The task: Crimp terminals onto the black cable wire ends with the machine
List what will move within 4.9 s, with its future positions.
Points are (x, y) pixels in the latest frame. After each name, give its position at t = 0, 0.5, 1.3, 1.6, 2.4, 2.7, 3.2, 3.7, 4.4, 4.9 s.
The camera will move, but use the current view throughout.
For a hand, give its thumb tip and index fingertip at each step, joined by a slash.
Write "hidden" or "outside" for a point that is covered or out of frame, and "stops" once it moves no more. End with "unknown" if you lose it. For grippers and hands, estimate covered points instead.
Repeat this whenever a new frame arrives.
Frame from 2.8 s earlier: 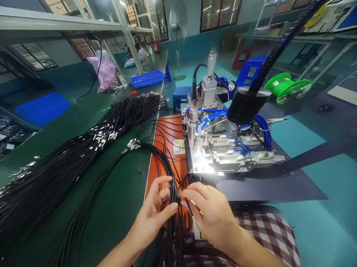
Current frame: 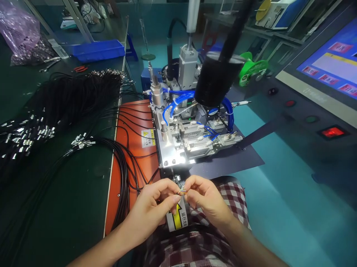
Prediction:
left hand: (181, 194)/(181, 198) (181, 194)/(181, 198) (180, 191)/(179, 191) (181, 192)/(180, 191) (182, 191)/(179, 194) stops
right hand: (184, 192)/(185, 193) (185, 192)/(185, 190) (183, 193)/(184, 199) (180, 194)/(181, 199) (184, 190)/(185, 196) (183, 190)/(186, 196) (186, 187)/(187, 191) (187, 194)/(184, 195) stops

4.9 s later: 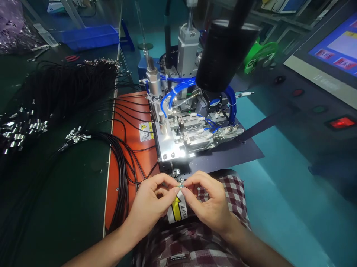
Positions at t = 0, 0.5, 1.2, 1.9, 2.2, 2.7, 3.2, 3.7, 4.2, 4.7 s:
left hand: (182, 187)/(179, 191) (182, 189)/(180, 191) (182, 188)/(180, 190) (182, 190)/(179, 193) (182, 195)/(179, 198) (178, 185)/(175, 190) stops

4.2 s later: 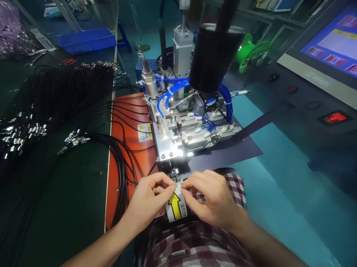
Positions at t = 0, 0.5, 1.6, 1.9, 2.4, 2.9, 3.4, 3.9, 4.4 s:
black cable with stripped wire ends: (172, 185) (172, 185) (171, 185) (171, 185) (172, 186) (172, 185) (174, 185) (170, 178) (171, 171)
left hand: (178, 185)/(174, 191) (178, 186)/(175, 191) (179, 185)/(175, 191) (178, 185)/(174, 191) (179, 187)/(176, 193) (180, 185)/(175, 191) (180, 186)/(178, 189) (171, 177)/(173, 180) (167, 178)/(176, 173)
right hand: (185, 189)/(185, 193) (183, 188)/(185, 194) (180, 187)/(180, 189) (182, 184)/(180, 189) (183, 186)/(183, 191) (179, 184)/(179, 188) (178, 184)/(184, 191) (180, 173)/(184, 179) (181, 169)/(183, 173)

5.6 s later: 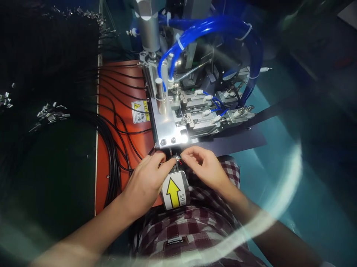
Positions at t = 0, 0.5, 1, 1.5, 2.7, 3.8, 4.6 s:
left hand: (165, 168)/(175, 160) (165, 168)/(175, 160) (164, 167)/(174, 163) (162, 168)/(173, 163) (162, 167)/(170, 161) (159, 169)/(169, 164) (161, 169)/(173, 159)

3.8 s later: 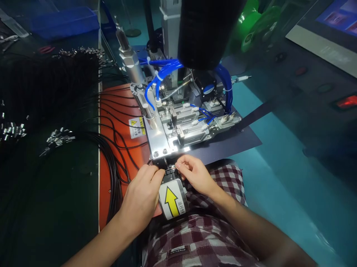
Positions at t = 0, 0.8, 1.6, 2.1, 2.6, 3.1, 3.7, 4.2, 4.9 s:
black cable with stripped wire ends: (165, 170) (168, 170) (155, 178) (152, 180) (152, 181) (132, 164) stops
black cable with stripped wire ends: hidden hidden hidden hidden hidden hidden hidden (133, 212) (167, 213)
small curved bundle of black cables: (103, 143) (103, 143) (103, 143) (103, 143) (103, 143) (103, 143) (103, 143) (96, 145) (99, 152)
left hand: (156, 180)/(166, 174) (158, 179)/(169, 169) (147, 189)/(157, 177) (146, 189)/(154, 178) (141, 197)/(153, 180) (143, 193)/(151, 175) (119, 205)/(135, 199) (112, 207)/(129, 196) (169, 212)/(175, 199)
right hand: (175, 164)/(179, 169) (175, 162)/(179, 169) (176, 161)/(179, 172) (173, 164)/(178, 170) (176, 162)/(178, 170) (188, 165)/(189, 174) (194, 162)/(197, 174) (195, 168)/(197, 178) (179, 226)/(163, 230)

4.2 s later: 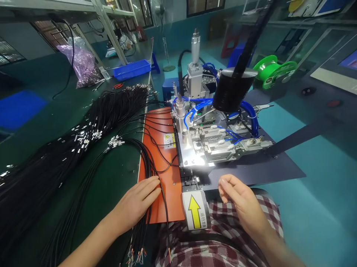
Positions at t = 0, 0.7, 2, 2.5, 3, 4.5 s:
black cable with stripped wire ends: (165, 204) (194, 208) (199, 188) stops
left hand: (152, 195)/(162, 190) (197, 207)/(201, 200) (207, 191)/(205, 194) (207, 193)/(205, 196) (206, 189)/(206, 193) (204, 189)/(205, 190)
right hand: (220, 179)/(221, 189) (205, 221)/(193, 215) (212, 188)/(209, 190) (209, 187)/(210, 192) (211, 185)/(212, 194) (206, 185)/(210, 194)

